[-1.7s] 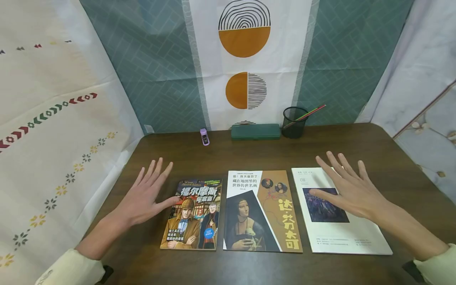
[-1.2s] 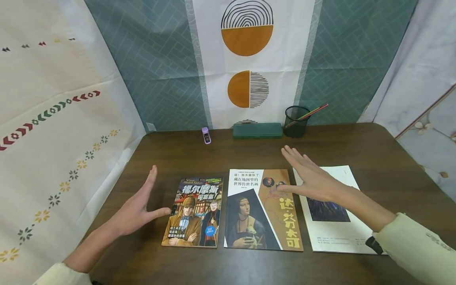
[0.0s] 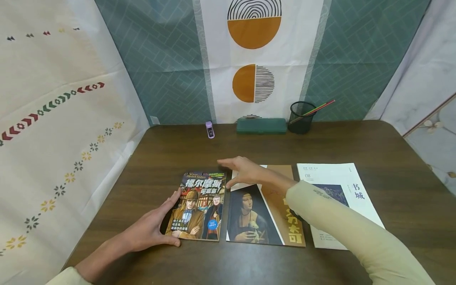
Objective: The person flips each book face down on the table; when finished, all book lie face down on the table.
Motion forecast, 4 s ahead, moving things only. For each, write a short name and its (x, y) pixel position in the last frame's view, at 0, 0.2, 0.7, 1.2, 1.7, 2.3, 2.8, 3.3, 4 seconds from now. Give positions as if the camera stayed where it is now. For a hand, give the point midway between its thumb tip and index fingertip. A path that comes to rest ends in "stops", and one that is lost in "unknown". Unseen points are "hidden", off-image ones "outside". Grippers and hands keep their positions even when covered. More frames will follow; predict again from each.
small black Sherlock Holmes book: (199, 205) (199, 205) (198, 205) (199, 205) (195, 196) (192, 192) (189, 176) (188, 162) (194, 162)
left hand: (178, 216) (179, 216) (181, 217) (183, 224) (176, 211) (173, 205) (162, 185) (153, 169) (153, 176)
right hand: (220, 174) (218, 175) (216, 179) (216, 180) (217, 180) (215, 176) (215, 169) (221, 160) (225, 145)

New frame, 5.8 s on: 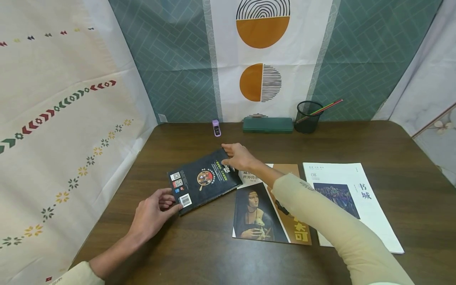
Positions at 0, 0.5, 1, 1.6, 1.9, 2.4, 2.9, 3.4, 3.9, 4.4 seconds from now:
small black Sherlock Holmes book: (204, 179) (205, 182) (205, 182) (206, 181) (206, 181) (204, 182) (204, 184) (202, 187) (201, 191) (203, 194)
left hand: (175, 198) (171, 189) (176, 177) (182, 182) (181, 186) (181, 187) (179, 189) (175, 196) (174, 203) (175, 213)
right hand: (219, 153) (222, 156) (228, 169) (232, 177) (231, 177) (231, 174) (230, 172) (226, 171) stops

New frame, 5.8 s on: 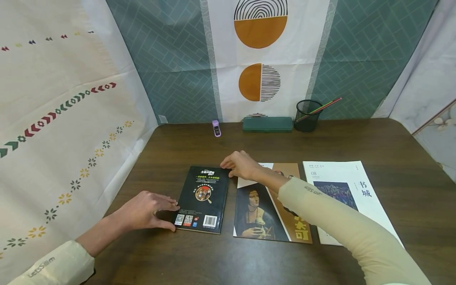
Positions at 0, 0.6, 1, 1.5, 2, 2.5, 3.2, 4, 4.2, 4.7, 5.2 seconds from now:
ochre and white Da Vinci art book: (270, 201) (270, 201) (270, 201) (270, 201) (270, 201) (270, 201) (272, 200) (271, 198) (271, 195) (270, 189) (272, 177)
left hand: (175, 220) (182, 196) (205, 184) (231, 194) (243, 210) (244, 217) (245, 221) (243, 218) (242, 213) (239, 199) (234, 181)
right hand: (222, 171) (239, 156) (260, 159) (281, 167) (289, 169) (289, 171) (288, 172) (291, 173) (292, 174) (292, 173) (297, 168)

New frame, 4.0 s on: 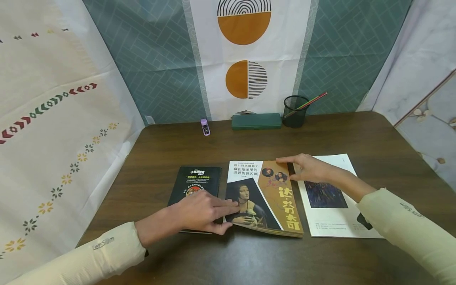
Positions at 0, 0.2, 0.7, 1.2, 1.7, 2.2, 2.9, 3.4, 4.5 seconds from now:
ochre and white Da Vinci art book: (261, 195) (260, 192) (260, 186) (261, 174) (254, 152) (255, 143) (252, 153) (247, 161) (244, 180)
left hand: (233, 217) (232, 212) (228, 198) (221, 180) (212, 162) (207, 161) (206, 180) (211, 198) (224, 220)
right hand: (280, 169) (281, 170) (281, 169) (285, 164) (289, 155) (299, 138) (296, 125) (281, 120) (254, 133)

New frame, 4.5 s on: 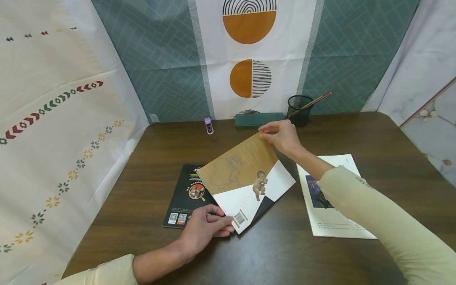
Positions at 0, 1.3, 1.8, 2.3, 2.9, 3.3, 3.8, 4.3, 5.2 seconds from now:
ochre and white Da Vinci art book: (247, 179) (250, 186) (252, 188) (253, 189) (253, 189) (253, 189) (253, 189) (253, 190) (259, 192)
left hand: (226, 218) (233, 224) (237, 228) (228, 204) (216, 187) (215, 187) (215, 188) (216, 192) (221, 210)
right hand: (258, 132) (255, 141) (254, 146) (258, 150) (278, 176) (283, 181) (284, 181) (285, 179) (284, 170)

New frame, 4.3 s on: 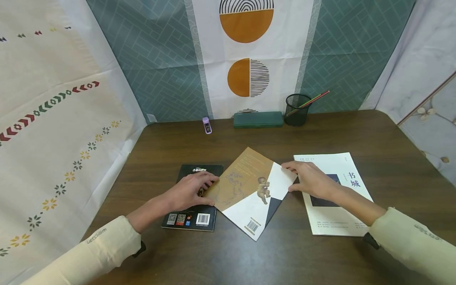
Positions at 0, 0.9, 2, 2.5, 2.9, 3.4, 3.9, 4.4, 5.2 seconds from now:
ochre and white Da Vinci art book: (252, 190) (257, 192) (259, 195) stops
left hand: (214, 192) (220, 211) (224, 220) (224, 220) (224, 222) (224, 223) (224, 223) (224, 223) (233, 181)
right hand: (284, 179) (283, 169) (281, 167) (280, 168) (280, 169) (280, 170) (280, 170) (280, 168) (303, 149)

